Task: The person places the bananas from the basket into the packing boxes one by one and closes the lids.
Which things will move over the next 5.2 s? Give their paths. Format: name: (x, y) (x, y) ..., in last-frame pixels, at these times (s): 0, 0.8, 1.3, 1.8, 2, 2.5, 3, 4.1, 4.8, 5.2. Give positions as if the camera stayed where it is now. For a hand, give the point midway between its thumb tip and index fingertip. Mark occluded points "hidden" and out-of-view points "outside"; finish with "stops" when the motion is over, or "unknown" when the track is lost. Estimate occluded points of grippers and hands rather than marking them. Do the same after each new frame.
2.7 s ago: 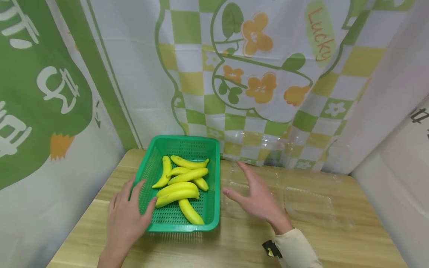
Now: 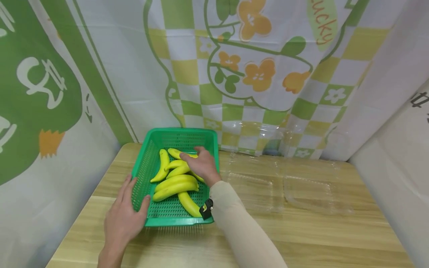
yellow banana with green tip: (180, 170) (177, 163) (175, 164) (177, 165) (175, 167) (174, 162) (176, 155) (178, 144) (194, 141) (206, 143)
right hand: (184, 149) (175, 158) (174, 161) (176, 165) (175, 166) (174, 162) (175, 155) (177, 144) (193, 143) (204, 145)

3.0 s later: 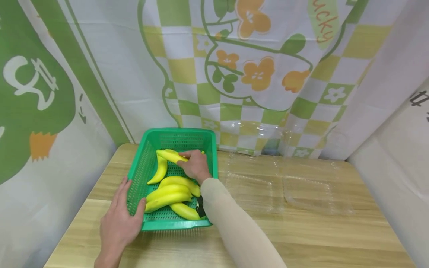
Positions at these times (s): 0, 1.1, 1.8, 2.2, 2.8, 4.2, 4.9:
yellow banana with green tip: (174, 156) (175, 146) (192, 144) (205, 146) (224, 151) (244, 164) (243, 173)
right hand: (173, 156) (175, 145) (191, 143) (202, 145) (220, 150) (239, 164) (239, 172)

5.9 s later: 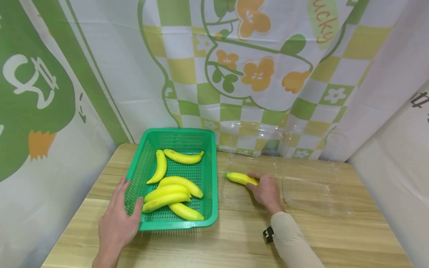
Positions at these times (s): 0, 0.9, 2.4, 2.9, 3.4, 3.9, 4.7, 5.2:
right hand: (241, 178) (237, 161) (217, 145) (206, 143) (195, 140) (182, 139) (165, 151) (163, 169)

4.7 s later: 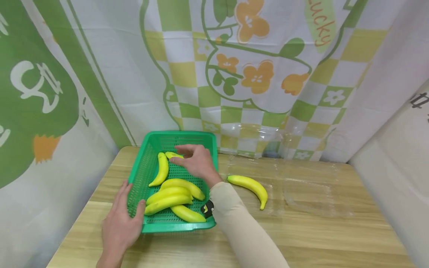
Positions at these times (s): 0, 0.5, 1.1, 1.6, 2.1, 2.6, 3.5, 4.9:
curved yellow banana: (185, 185) (185, 185) (185, 185) (177, 182) (174, 183) (177, 181) (177, 180) (178, 163)
right hand: (167, 153) (164, 171) (168, 178) (169, 180) (169, 182) (174, 179) (175, 178) (176, 160)

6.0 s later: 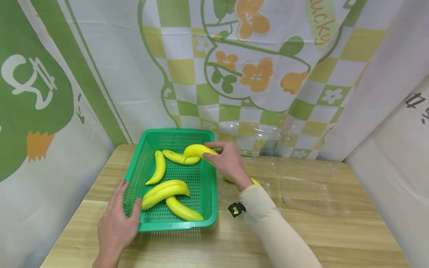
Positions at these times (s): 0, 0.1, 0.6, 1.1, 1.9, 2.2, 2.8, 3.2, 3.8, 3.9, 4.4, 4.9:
curved yellow banana: (199, 150) (203, 151) (217, 152) (229, 157) (242, 172) (242, 176) (241, 179) (242, 190) stops
right hand: (198, 150) (202, 150) (217, 152) (228, 156) (241, 170) (241, 174) (241, 176) (241, 176) (239, 168) (240, 167) (238, 165) (229, 159)

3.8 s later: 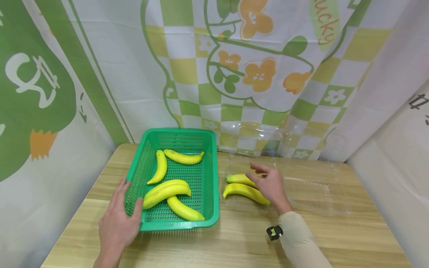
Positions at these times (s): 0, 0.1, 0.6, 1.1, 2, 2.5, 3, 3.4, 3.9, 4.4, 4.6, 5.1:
long yellow banana: (166, 193) (166, 193) (166, 193) (166, 193) (166, 193) (166, 193) (166, 193) (166, 193) (166, 193) (161, 192) (161, 188) (161, 186)
right hand: (241, 168) (241, 167) (239, 165) (231, 159) (205, 150) (188, 147) (169, 144) (161, 147) (154, 169) (157, 184) (159, 185) (162, 183)

